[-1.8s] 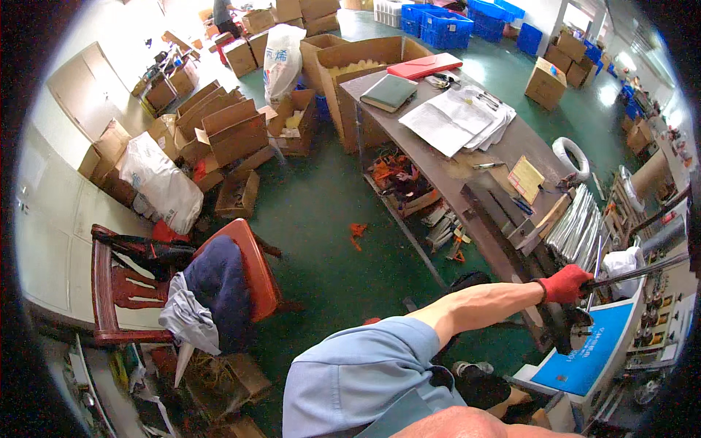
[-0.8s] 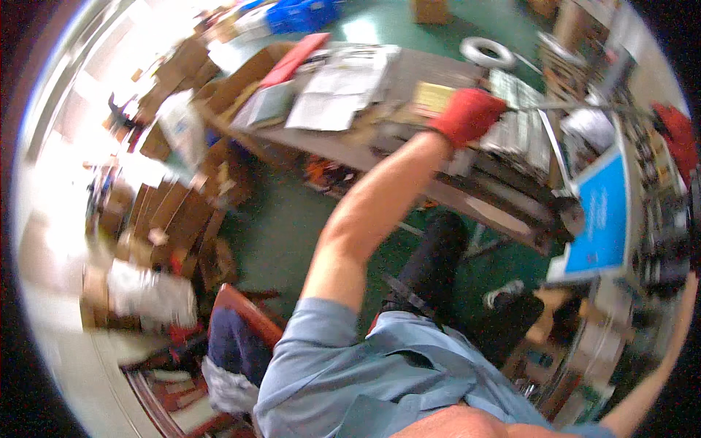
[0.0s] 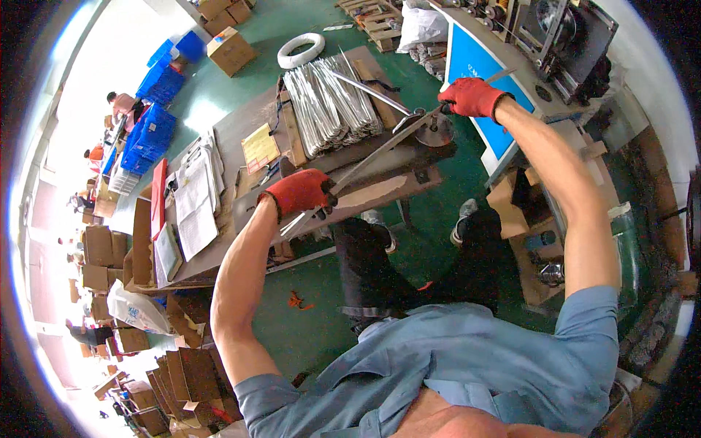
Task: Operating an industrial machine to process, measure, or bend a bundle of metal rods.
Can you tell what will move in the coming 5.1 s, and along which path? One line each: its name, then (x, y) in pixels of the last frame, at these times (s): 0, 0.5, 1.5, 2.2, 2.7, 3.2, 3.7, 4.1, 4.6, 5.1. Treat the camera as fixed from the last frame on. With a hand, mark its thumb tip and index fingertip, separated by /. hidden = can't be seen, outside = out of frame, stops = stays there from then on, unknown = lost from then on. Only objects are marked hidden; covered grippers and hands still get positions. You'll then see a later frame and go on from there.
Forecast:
bundle of thin metal rods: (389, 145) (410, 132) (397, 141) (414, 130) (412, 131) (417, 128) (417, 129) (414, 129) (419, 129) (435, 122)
metal bender lever handle: (372, 94) (372, 94) (372, 94) (372, 94) (372, 94) (372, 94) (372, 94) (372, 94) (472, 97) (484, 154)
left hand: (328, 202)/(327, 192) (349, 166)/(346, 162) (358, 167)/(354, 155) (397, 137)/(395, 133) (398, 141)/(396, 135) (394, 146)/(391, 136) (394, 145)/(388, 137) (397, 148)/(390, 138) (395, 146)/(389, 135) (398, 140)/(391, 133)
right hand: (453, 108)/(442, 101) (469, 112)/(467, 107) (462, 118)/(452, 106) (459, 119)/(454, 110) (461, 115)/(457, 107) (457, 116)/(453, 110) (452, 119)/(444, 102) (456, 123)/(395, 103) (506, 127)/(484, 78) (514, 191)/(510, 164)

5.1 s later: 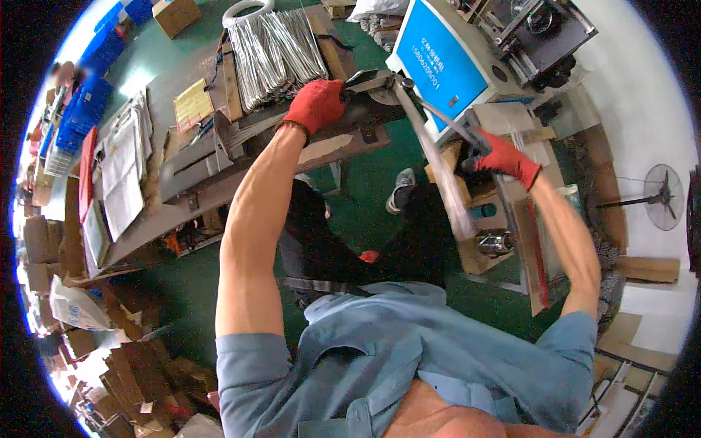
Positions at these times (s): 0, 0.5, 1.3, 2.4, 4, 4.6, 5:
bundle of thin metal rods: (389, 83) (372, 100) (358, 102) (269, 61) hidden hidden hidden
metal bender lever handle: (444, 118) (376, 148) (397, 162) (447, 116) (449, 111) stops
left hand: (346, 98)/(339, 91) (349, 104)/(339, 97) (334, 138)/(334, 121) (273, 46)/(287, 36) (292, 108)/(274, 52) (292, 100)/(276, 55) (271, 64)/(244, 40)
right hand: (469, 160)/(464, 133) (358, 164)/(333, 168) (377, 191)/(370, 185) (476, 152)/(474, 127) (470, 142)/(466, 123) stops

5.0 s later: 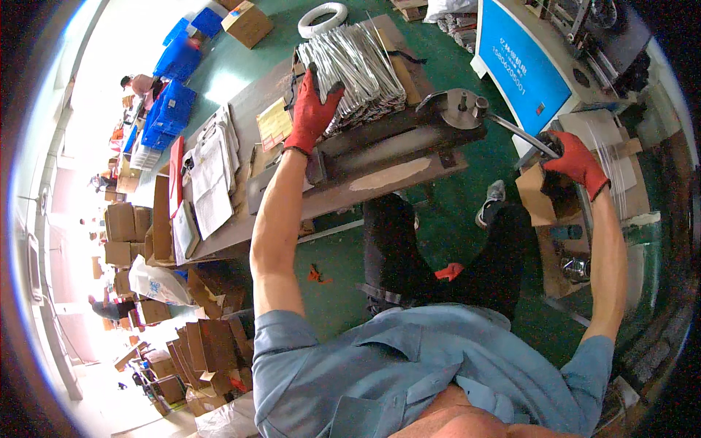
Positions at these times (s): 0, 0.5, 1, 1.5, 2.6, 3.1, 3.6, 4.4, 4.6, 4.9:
metal bender lever handle: (521, 135) (530, 125) (525, 68) (483, 39) (476, 42) stops
left hand: (343, 88)/(311, 64) (362, 80)/(332, 51) (490, 89)/(488, 51) (485, 87)/(487, 68) (485, 82)/(489, 79) (486, 86)/(488, 81) stops
right hand: (546, 165)/(544, 141) (556, 149)/(558, 115) (517, 203)/(525, 199) (507, 209)/(517, 201) (506, 206)/(516, 199) (506, 205)/(516, 199) (505, 203)/(514, 199) (513, 210)/(524, 204) stops

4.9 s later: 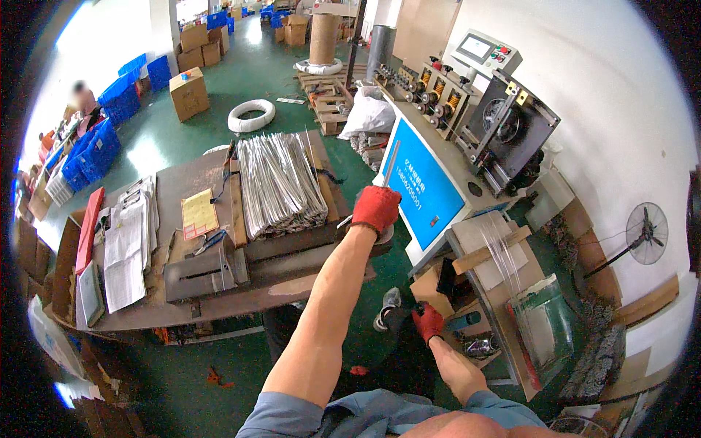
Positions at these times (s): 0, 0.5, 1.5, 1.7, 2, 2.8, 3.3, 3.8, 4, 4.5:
left hand: (392, 206)/(394, 200) (394, 204)/(395, 200) (393, 205)/(396, 201) (392, 206)/(394, 202) (393, 205)/(394, 202) (391, 200)/(391, 199) (390, 199)/(386, 190) (389, 201)/(386, 190) (388, 202)/(385, 191) (382, 201)/(379, 190)
right hand: (413, 311)/(422, 304) (412, 309)/(420, 303) (411, 309)/(421, 302) (412, 310)/(422, 302) (411, 309)/(422, 302) (410, 309)/(421, 300) (408, 309)/(417, 300) (420, 305)/(425, 296) (431, 299)/(436, 286) (451, 283)/(463, 256)

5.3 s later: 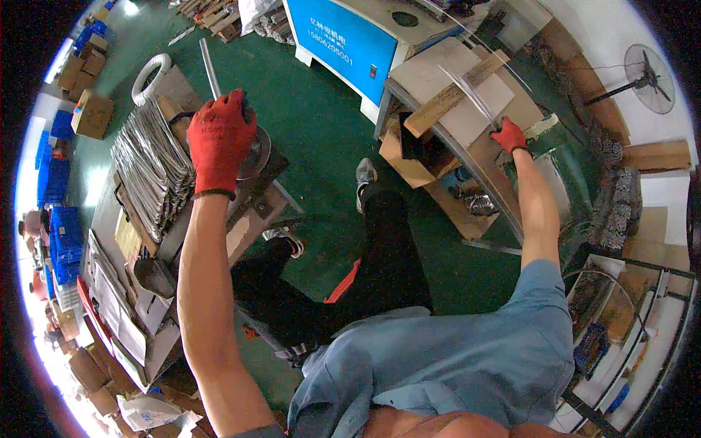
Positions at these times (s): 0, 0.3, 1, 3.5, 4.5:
metal bender lever handle: (210, 72) (214, 71) (177, 124) stops
bundle of thin metal rods: (487, 113) (478, 113) (428, 104) (95, 201) (82, 177)
left hand: (250, 109)/(239, 99) (252, 109)/(242, 101) (365, 121)/(367, 73) (194, 174)/(188, 160) (196, 176)/(186, 160)
right hand: (492, 135)/(505, 121) (487, 135)/(494, 126) (473, 117)/(475, 99) unknown

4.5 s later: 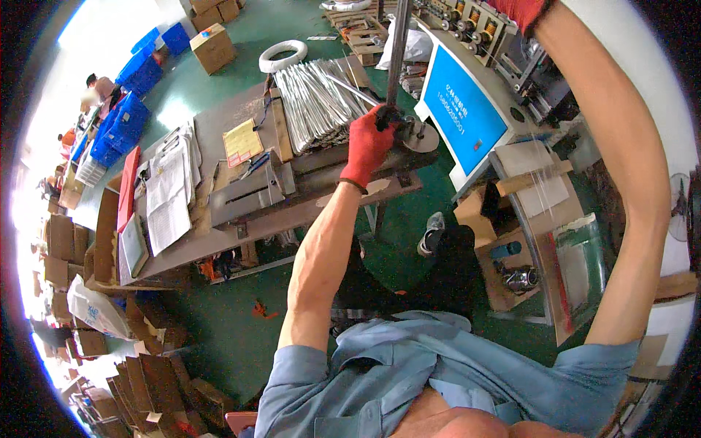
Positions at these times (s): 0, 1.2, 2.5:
bundle of thin metal rods: (399, 49) (402, 42) (381, 108)
left hand: (394, 123)/(394, 109) (396, 122)/(397, 112) (285, 170)/(285, 161)
right hand: outside outside (471, 79)/(461, 69)

